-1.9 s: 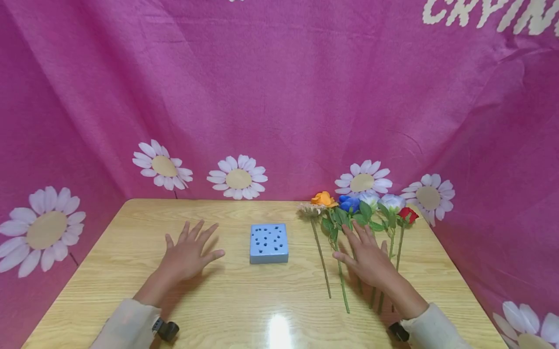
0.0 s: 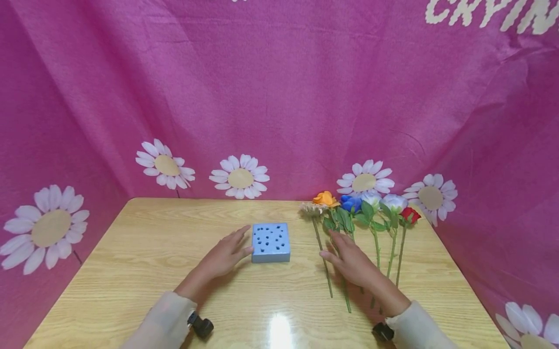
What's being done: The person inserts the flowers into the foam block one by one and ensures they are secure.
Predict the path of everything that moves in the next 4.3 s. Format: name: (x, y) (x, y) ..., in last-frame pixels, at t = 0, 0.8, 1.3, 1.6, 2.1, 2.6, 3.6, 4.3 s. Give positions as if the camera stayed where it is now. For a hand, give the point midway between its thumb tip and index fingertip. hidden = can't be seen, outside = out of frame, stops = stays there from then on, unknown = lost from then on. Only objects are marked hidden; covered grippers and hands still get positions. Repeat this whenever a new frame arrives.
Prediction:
right hand: (327, 237) (325, 235) (325, 241) (324, 243) (322, 249) (323, 250) (321, 242) (316, 241)

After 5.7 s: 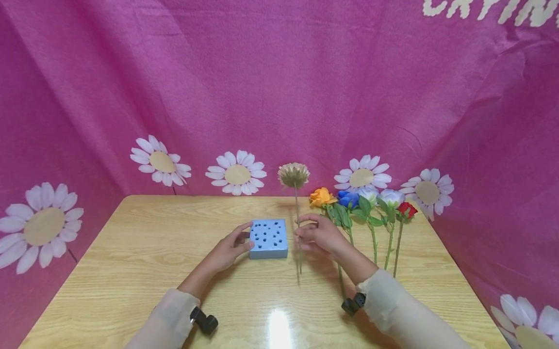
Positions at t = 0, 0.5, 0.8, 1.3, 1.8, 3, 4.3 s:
pale pink gerbera daisy: (297, 207) (288, 194) (284, 187) (276, 178) (269, 170) (261, 172) (258, 179)
right hand: (299, 224) (289, 214) (285, 207) (276, 198) (269, 191) (263, 190) (260, 198)

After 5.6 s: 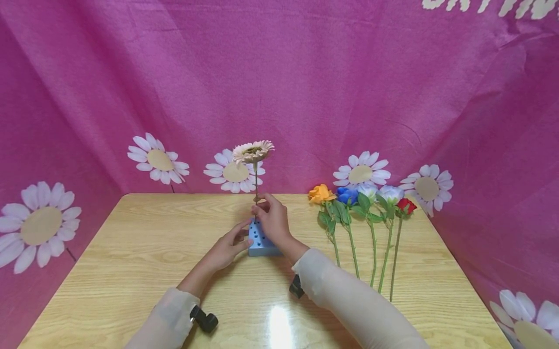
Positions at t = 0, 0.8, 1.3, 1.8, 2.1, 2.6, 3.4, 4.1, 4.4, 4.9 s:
right hand: (258, 202) (258, 200) (261, 198) (267, 200) (270, 202) (278, 207) (291, 215) (306, 219) (313, 221) (324, 224)

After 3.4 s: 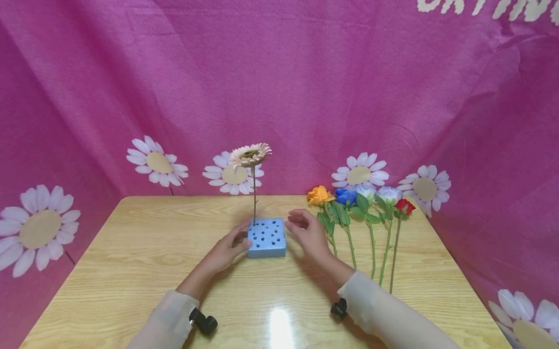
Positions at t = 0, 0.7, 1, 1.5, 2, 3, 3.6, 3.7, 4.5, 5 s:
right hand: (290, 216) (305, 220) (312, 222) (323, 225) (334, 227) (336, 241) (336, 243) (335, 243) (333, 239) (329, 238)

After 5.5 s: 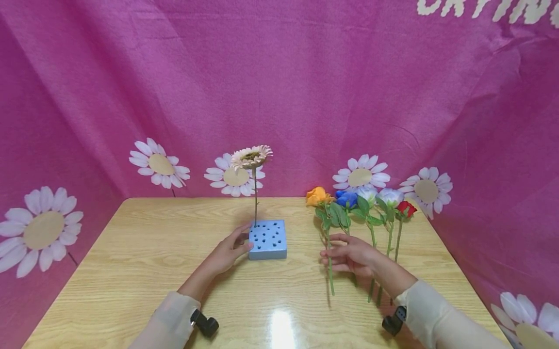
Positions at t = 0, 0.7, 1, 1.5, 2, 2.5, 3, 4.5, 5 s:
orange rose: (328, 231) (326, 231) (325, 230) (323, 228) (320, 220) (317, 211) (312, 201) (294, 177) (290, 169)
right hand: (330, 241) (328, 242) (326, 244) (323, 248) (321, 245) (318, 238) (312, 232) (294, 210) (289, 202)

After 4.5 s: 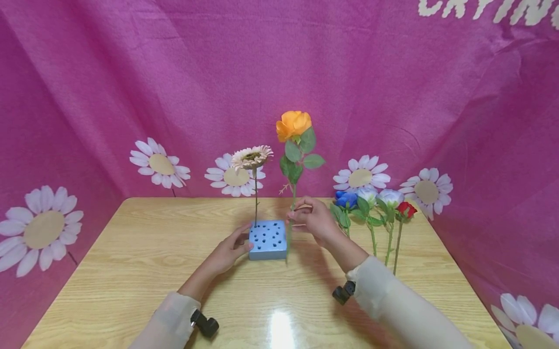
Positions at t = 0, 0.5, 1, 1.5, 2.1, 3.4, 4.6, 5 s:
orange rose: (294, 177) (290, 169) (289, 163) (284, 159) (279, 160) (274, 163) (271, 167) (273, 169)
right hand: (294, 211) (289, 203) (284, 196) (279, 192) (275, 192) (270, 197) (268, 202) (269, 204)

